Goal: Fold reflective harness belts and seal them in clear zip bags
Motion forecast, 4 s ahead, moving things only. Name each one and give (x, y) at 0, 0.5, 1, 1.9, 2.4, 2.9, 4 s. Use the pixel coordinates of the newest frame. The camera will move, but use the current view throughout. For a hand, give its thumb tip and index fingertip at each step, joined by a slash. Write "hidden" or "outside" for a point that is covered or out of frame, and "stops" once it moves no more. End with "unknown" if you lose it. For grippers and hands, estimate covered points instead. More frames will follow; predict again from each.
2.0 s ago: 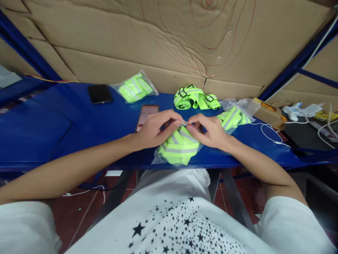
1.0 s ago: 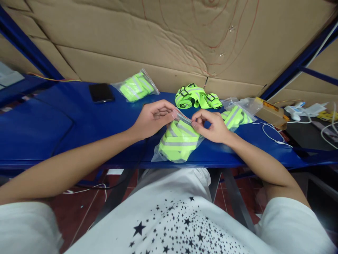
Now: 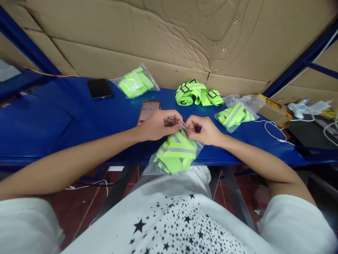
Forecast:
clear zip bag with neon harness inside: (175, 152) (175, 156) (176, 157) (178, 150) (177, 151) (177, 152) (111, 77)
left hand: (185, 129)/(181, 126) (183, 133)/(181, 131) (182, 134)/(180, 133) (183, 126)/(179, 124) (182, 127)/(179, 125) (183, 127)/(179, 126) (134, 83)/(131, 63)
right hand: (187, 133)/(188, 131) (186, 135)/(187, 134) (182, 135)/(186, 134) (191, 135)/(191, 134) (186, 133)/(186, 130) (183, 131)/(185, 130) (187, 117)/(187, 120)

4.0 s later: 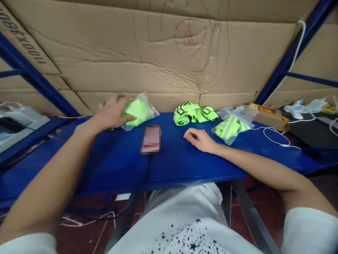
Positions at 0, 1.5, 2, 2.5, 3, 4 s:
neon reflective harness belt: (187, 114) (215, 83) (225, 128) (204, 120) (186, 115) (187, 124)
left hand: (136, 116)/(134, 100) (196, 122)/(203, 110) (195, 142)/(207, 133) (184, 104)/(187, 106) (181, 82)/(182, 81) (187, 90)/(187, 97)
right hand: (185, 137)/(186, 139) (229, 35)/(220, 40) (237, 95)/(226, 101) (227, 99)/(209, 95) (192, 84)/(186, 74) (188, 88)/(189, 91)

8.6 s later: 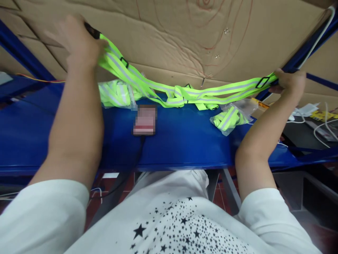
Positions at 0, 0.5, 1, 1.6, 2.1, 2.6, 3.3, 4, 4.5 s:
neon reflective harness belt: (177, 95) (179, 99) (181, 104) (175, 106) (175, 108) (175, 108) (185, 77) (189, 70) (189, 61)

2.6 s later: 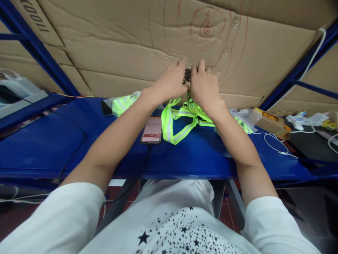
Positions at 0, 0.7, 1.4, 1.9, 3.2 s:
neon reflective harness belt: (181, 119) (189, 93) (192, 87) (193, 81) (194, 89)
left hand: (186, 85)/(190, 61) (191, 81)/(194, 30) (193, 49)/(199, 28) (200, 60)/(204, 50) (207, 98)/(210, 91)
right hand: (195, 79)/(192, 70) (198, 68)/(196, 41) (208, 56)/(198, 42) (211, 27)/(202, 47) (213, 46)/(213, 49)

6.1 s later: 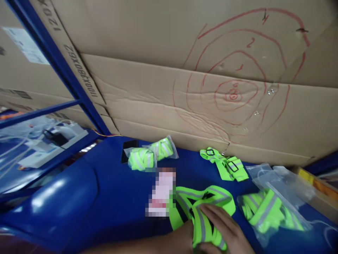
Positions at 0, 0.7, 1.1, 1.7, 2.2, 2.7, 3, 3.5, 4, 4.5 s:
neon reflective harness belt: (202, 212) (221, 229) outside (214, 252) (205, 252) (205, 236) (208, 242) (206, 228) (202, 188) (205, 191)
left hand: outside/(229, 247) outside (230, 253)/outside outside outside/(228, 247) (224, 239)/(216, 235) (224, 243)/(221, 198) (213, 208)/(205, 200) (201, 182)/(194, 183) (202, 184)/(192, 182)
right hand: (202, 246)/(199, 208) (227, 188)/(221, 187) (210, 238)/(204, 219) (229, 208)/(225, 212) (216, 203)/(215, 201) (214, 212)/(214, 199) (214, 224)/(216, 212) (222, 220)/(223, 201) (215, 207)/(217, 193) (226, 199)/(218, 193)

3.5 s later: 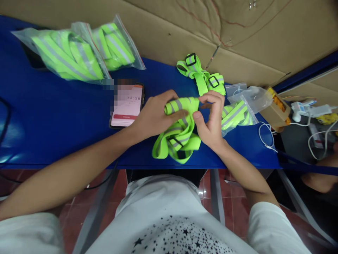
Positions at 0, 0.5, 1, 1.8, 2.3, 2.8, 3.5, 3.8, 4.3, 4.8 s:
neon reflective harness belt: (178, 127) (175, 94) (180, 95) (169, 80) (174, 84) (169, 87) (183, 86) (170, 81) (168, 78) (177, 112)
left hand: (187, 111)/(179, 107) (173, 82)/(165, 90) (175, 81)/(162, 87) (167, 77)/(150, 80) (171, 80)/(152, 82) (153, 62)/(139, 71) (165, 74)/(150, 80) (152, 64)/(147, 69) (150, 55)/(162, 68) (177, 90)/(171, 81)
right hand: (196, 113)/(199, 102) (189, 113)/(193, 100) (202, 99)/(193, 101) (198, 103)/(181, 113) (195, 103)/(199, 97) (212, 121)/(196, 118) (230, 94)/(236, 93) (194, 115)/(199, 92) (186, 121)/(189, 96) (193, 134)/(189, 97)

